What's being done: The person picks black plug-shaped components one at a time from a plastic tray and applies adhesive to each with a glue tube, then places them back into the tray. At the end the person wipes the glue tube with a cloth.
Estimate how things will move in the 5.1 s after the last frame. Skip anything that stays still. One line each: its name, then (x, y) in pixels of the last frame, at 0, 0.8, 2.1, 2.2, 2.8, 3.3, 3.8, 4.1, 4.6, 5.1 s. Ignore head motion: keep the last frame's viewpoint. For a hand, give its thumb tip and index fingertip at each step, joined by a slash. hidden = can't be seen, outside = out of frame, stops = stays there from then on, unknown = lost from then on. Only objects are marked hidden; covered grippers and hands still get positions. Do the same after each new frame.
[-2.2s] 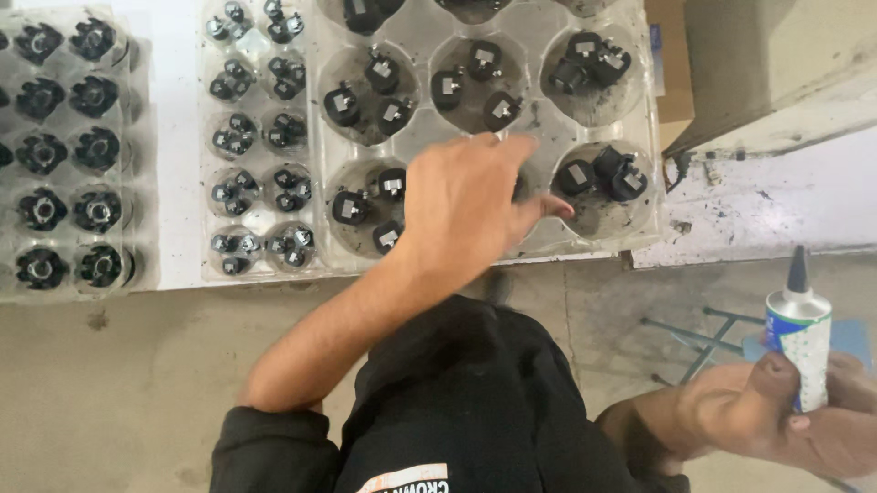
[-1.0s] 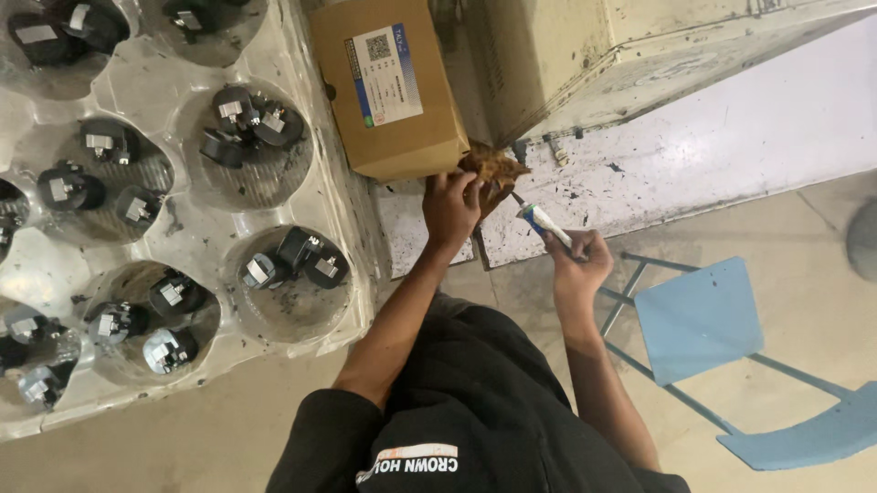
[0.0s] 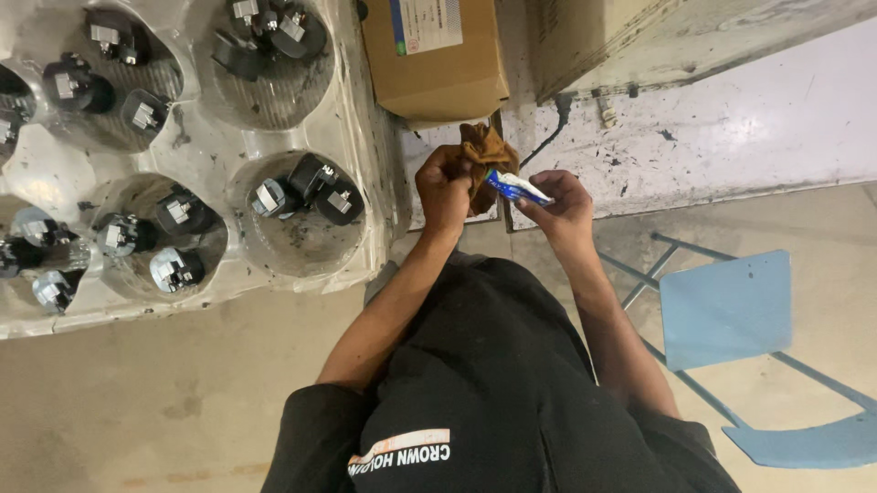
white and blue glue tube: (515, 186) (521, 192) (508, 212) (501, 218) (500, 221) (496, 222) (497, 228) (485, 232) (489, 226) (485, 222)
stained orange cloth: (484, 159) (487, 147) (505, 157) (503, 157) (500, 168) (497, 173) (499, 176) (492, 172) (491, 176) (481, 177)
left hand: (470, 169)/(473, 151) (465, 172)/(469, 148) (479, 151)/(489, 145) (478, 150)/(487, 143) (479, 157)/(490, 152) (475, 156)/(486, 152) (477, 160)/(488, 156) (466, 156)/(479, 152) (469, 161)/(482, 158) (458, 158)/(469, 156)
right hand: (518, 202)/(533, 184) (569, 204)/(571, 191) (515, 244)/(508, 227) (513, 241)/(500, 242) (495, 249)/(496, 253) (516, 235)/(497, 248) (490, 254)/(490, 258) (499, 242)/(479, 260) (480, 254)/(478, 259) (484, 240)/(482, 258)

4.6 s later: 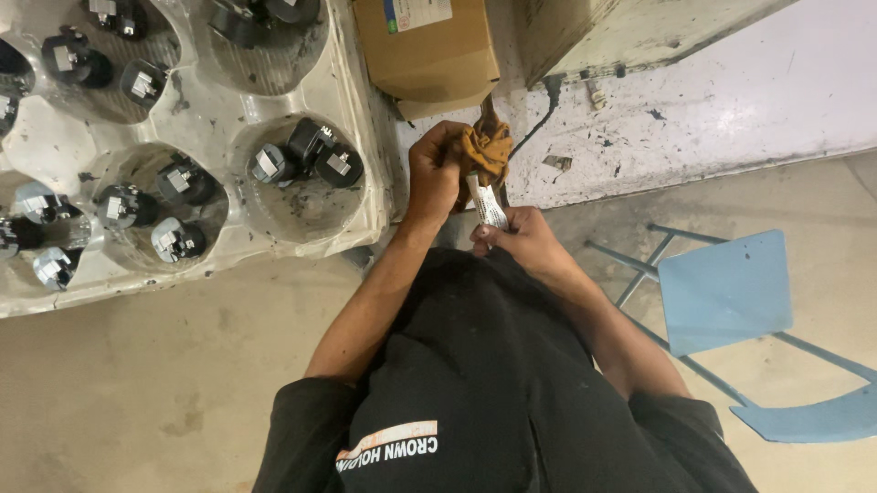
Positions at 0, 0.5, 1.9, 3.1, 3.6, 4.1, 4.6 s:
left hand: (464, 138)/(477, 134) (452, 137)/(464, 133) (450, 135)/(460, 134) (447, 133)/(462, 137) (449, 133)/(463, 135) (457, 148)/(470, 127) (459, 127)/(476, 112)
right hand: (479, 232)/(477, 238) (482, 218)/(481, 237) (509, 213)/(489, 233) (477, 234)/(474, 242) (472, 234)/(465, 241) (497, 259)/(492, 257) (483, 265)/(485, 261)

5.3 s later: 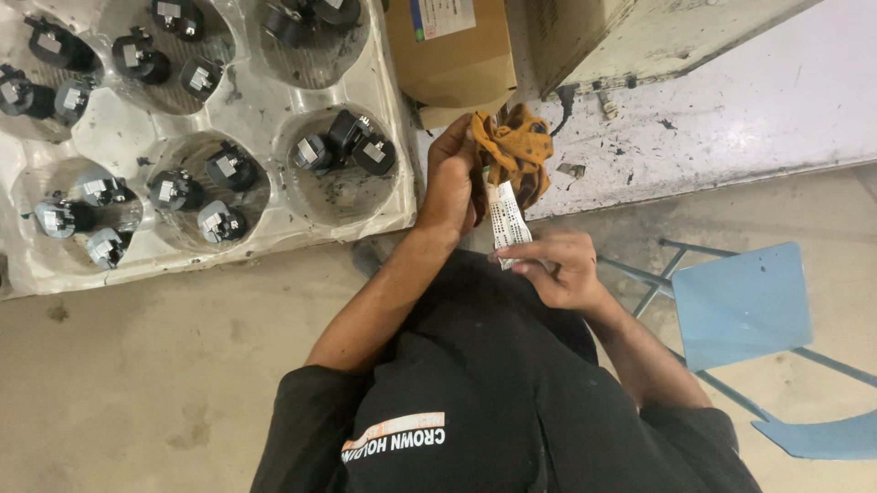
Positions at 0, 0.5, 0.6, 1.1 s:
white and blue glue tube: (506, 216) (511, 240) (515, 235) (533, 210)
stained orange cloth: (514, 149) (523, 168) (521, 164) (528, 151)
left hand: (474, 126)/(495, 115) (484, 149)/(512, 142) (481, 142)/(510, 135) (499, 146)/(510, 153)
right hand: (510, 270)/(501, 248) (515, 289)/(502, 272) (508, 293)/(505, 267) (531, 228)/(538, 200)

